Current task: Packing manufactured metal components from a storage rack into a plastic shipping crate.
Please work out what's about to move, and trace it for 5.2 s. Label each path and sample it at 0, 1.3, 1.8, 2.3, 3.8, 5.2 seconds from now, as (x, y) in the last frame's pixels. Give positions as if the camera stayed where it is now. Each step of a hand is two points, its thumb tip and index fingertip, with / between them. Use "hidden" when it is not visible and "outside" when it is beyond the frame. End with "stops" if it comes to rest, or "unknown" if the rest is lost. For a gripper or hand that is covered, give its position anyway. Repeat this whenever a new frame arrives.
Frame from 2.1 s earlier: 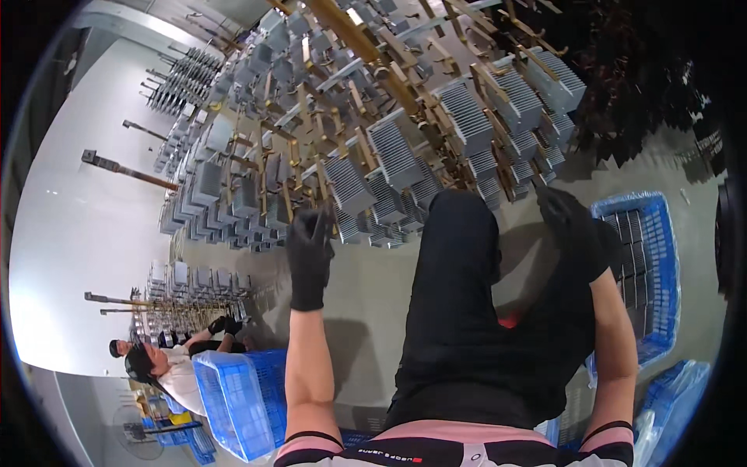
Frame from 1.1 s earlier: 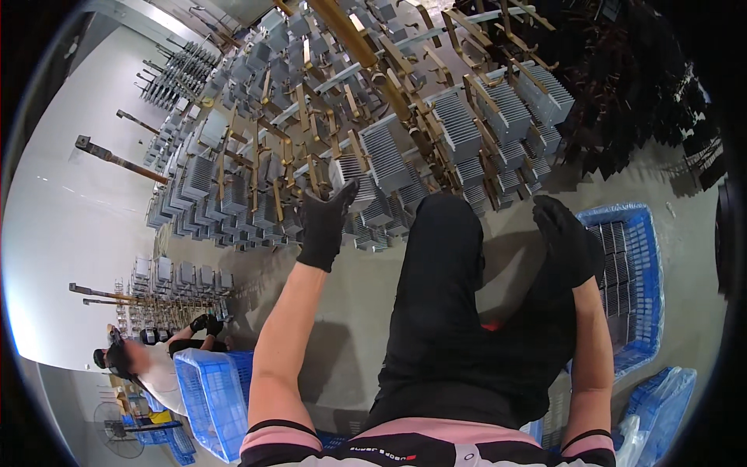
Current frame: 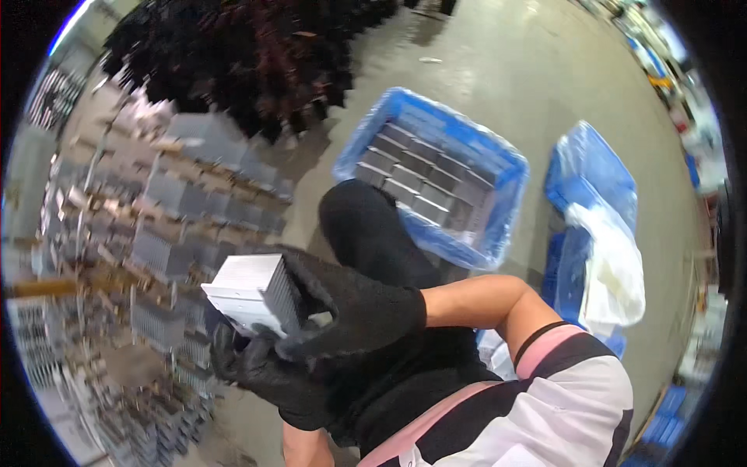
silver finned heat sink: (253, 294) (491, 184) hidden hidden (489, 182) (489, 182)
silver finned heat sink: (158, 310) (158, 310) (158, 310) (158, 310) (165, 317) (481, 197)
left hand: (298, 331)/(256, 318) (231, 303)/(208, 298) (199, 402)/(204, 406) (179, 341)/(180, 344) (175, 341)/(159, 318) (227, 300)/(201, 291)
right hand: (304, 323)/(275, 250) (488, 180)/(488, 179) (430, 136)/(427, 125) (294, 243)/(284, 236) (291, 242)/(284, 225) (481, 201)/(480, 190)

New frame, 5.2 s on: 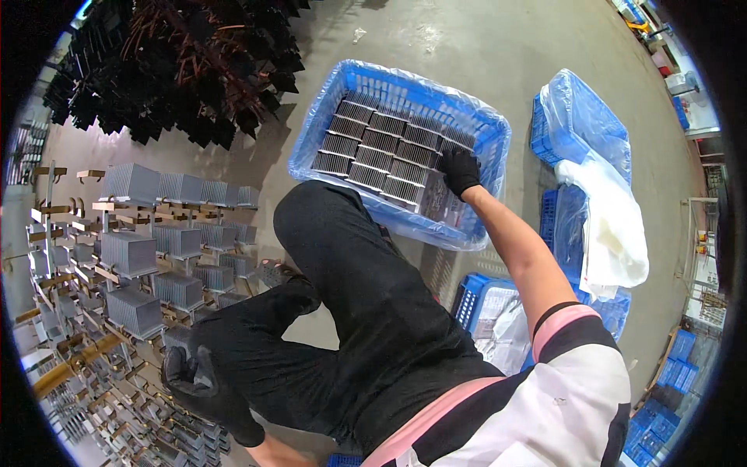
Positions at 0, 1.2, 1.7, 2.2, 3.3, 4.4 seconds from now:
silver finned heat sink: (134, 312) (129, 292) (142, 324) (280, 251) (437, 187) hidden
silver finned heat sink: (128, 253) (128, 253) (128, 253) (128, 253) (128, 253) (128, 237)
left hand: (198, 352)/(173, 351) (156, 301)/(156, 302) (176, 362)/(159, 348) (243, 292)/(230, 260) (177, 317)/(168, 296) (138, 265)/(145, 262)
right hand: (449, 166)/(445, 154) (141, 303)/(144, 295) (175, 322)/(148, 307) (313, 264)/(277, 190) (434, 183)/(432, 172) (136, 203)/(148, 228)

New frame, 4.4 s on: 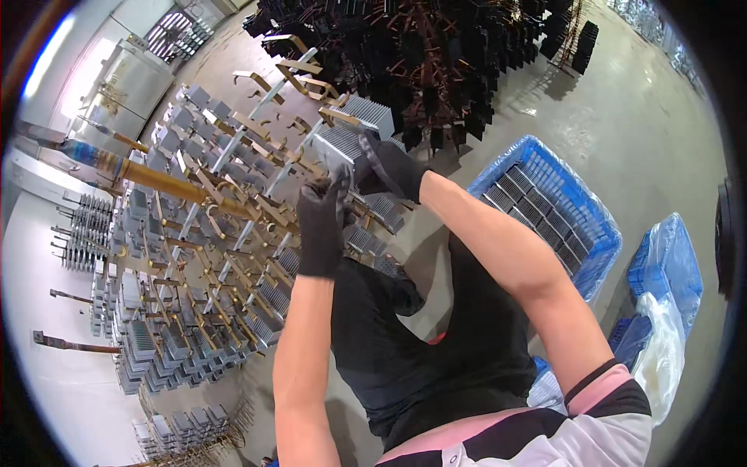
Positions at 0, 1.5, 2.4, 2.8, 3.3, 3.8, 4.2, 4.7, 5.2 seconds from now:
silver finned heat sink: (341, 152) (544, 282) (550, 281) stops
blue plastic-lined crate of heat sinks: (544, 218) (544, 218) (544, 218) (553, 230) (556, 234) (564, 247) (560, 243) (551, 238) (544, 230)
newspaper sheet: (545, 391) (545, 391) (545, 391) (545, 391) (545, 391) (545, 391) (545, 391) (545, 391) (544, 435)
left hand: (337, 176)/(338, 180) (417, 239)/(413, 227) (427, 249)/(424, 237) (472, 248)/(471, 234) (483, 250)/(482, 240) (469, 236)/(467, 232) (475, 250)/(475, 239) (471, 249)/(473, 239) (468, 249)/(470, 237)
right hand: (360, 136)/(352, 159) (543, 274)/(545, 269) (569, 294)/(580, 282) (562, 308)/(570, 308) (571, 306)/(568, 307) (563, 361)/(570, 357) (562, 311)/(566, 305) (566, 307)/(561, 308) (553, 387)/(551, 390)

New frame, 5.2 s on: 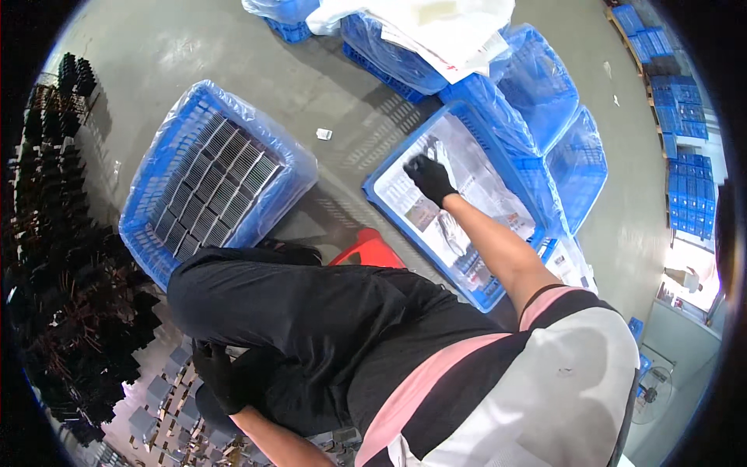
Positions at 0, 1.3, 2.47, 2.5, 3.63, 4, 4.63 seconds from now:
newspaper sheet: (463, 204) (478, 211) (191, 212) (176, 210) (180, 195) (203, 185) (204, 197)
left hand: (215, 336)/(207, 324) (183, 349)/(169, 340) (91, 273)/(83, 247) (85, 269)/(78, 243) (187, 228)/(162, 209) (210, 221)/(189, 203) (216, 231)/(194, 212)
right hand: (406, 164)/(411, 163) (473, 153)/(468, 155) (255, 125)/(223, 109) (241, 110)/(212, 96) (270, 179)/(263, 176) (285, 185)/(269, 181) (220, 150)/(203, 137)

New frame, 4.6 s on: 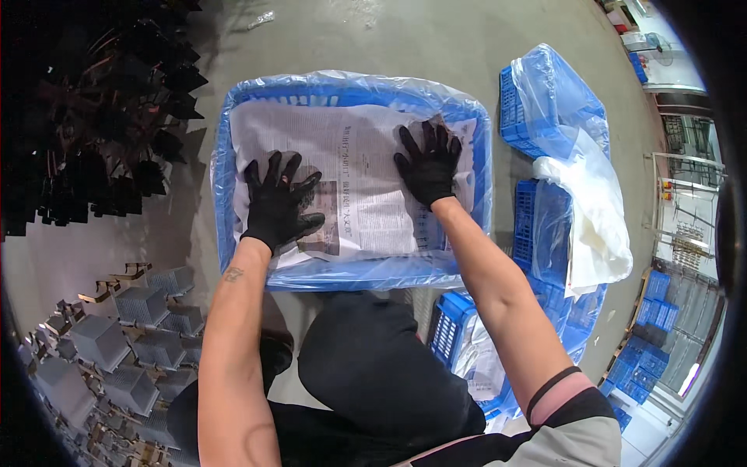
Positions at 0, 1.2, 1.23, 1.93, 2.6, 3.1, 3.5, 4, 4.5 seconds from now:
newspaper sheet: (350, 181) (350, 184) (352, 186) (346, 184) (348, 181) (282, 224) stops
left hand: (317, 219)/(317, 175) (296, 224)/(318, 167) (291, 240)/(314, 182) unknown
right hand: (398, 156)/(403, 128) (394, 159)/(410, 118) (392, 161)/(408, 120) (417, 238)/(393, 205) (396, 215)/(391, 188) (395, 178)/(375, 155) (250, 136)/(224, 122) (173, 353)/(160, 334) (184, 364)/(169, 348)

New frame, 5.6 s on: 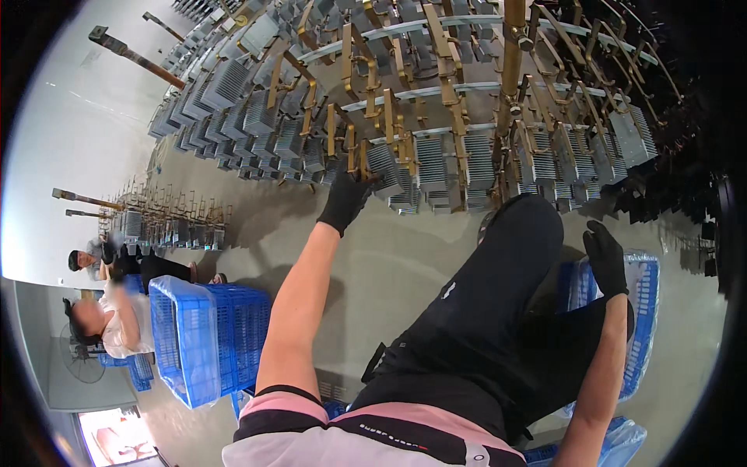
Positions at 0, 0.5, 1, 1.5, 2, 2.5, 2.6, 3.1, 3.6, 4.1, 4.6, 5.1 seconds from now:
silver finned heat sink: (383, 169) (376, 168) (389, 171) (397, 174) (403, 229) (673, 299) (671, 299) (638, 280) (637, 273) (635, 271) hidden hidden
left hand: (377, 174)/(375, 173) (366, 177)/(370, 172) (384, 171)/(375, 164) (384, 169)/(379, 167) (373, 245)/(371, 226) (582, 309)/(607, 277) (580, 287)/(599, 253) (537, 240)/(548, 212) (536, 241)/(547, 217) (538, 243)/(547, 217) (563, 236)/(560, 218) (626, 123)/(611, 130)
right hand: (589, 236)/(591, 227) (584, 232)/(585, 220) (590, 233)/(592, 220) (589, 232)/(592, 218) (588, 245)/(593, 229) (621, 310)/(661, 280) (642, 314)/(672, 302) (626, 291)/(641, 278) (627, 285)/(638, 271) (632, 286)/(636, 267) (646, 238)/(663, 219) (620, 145)/(635, 122)

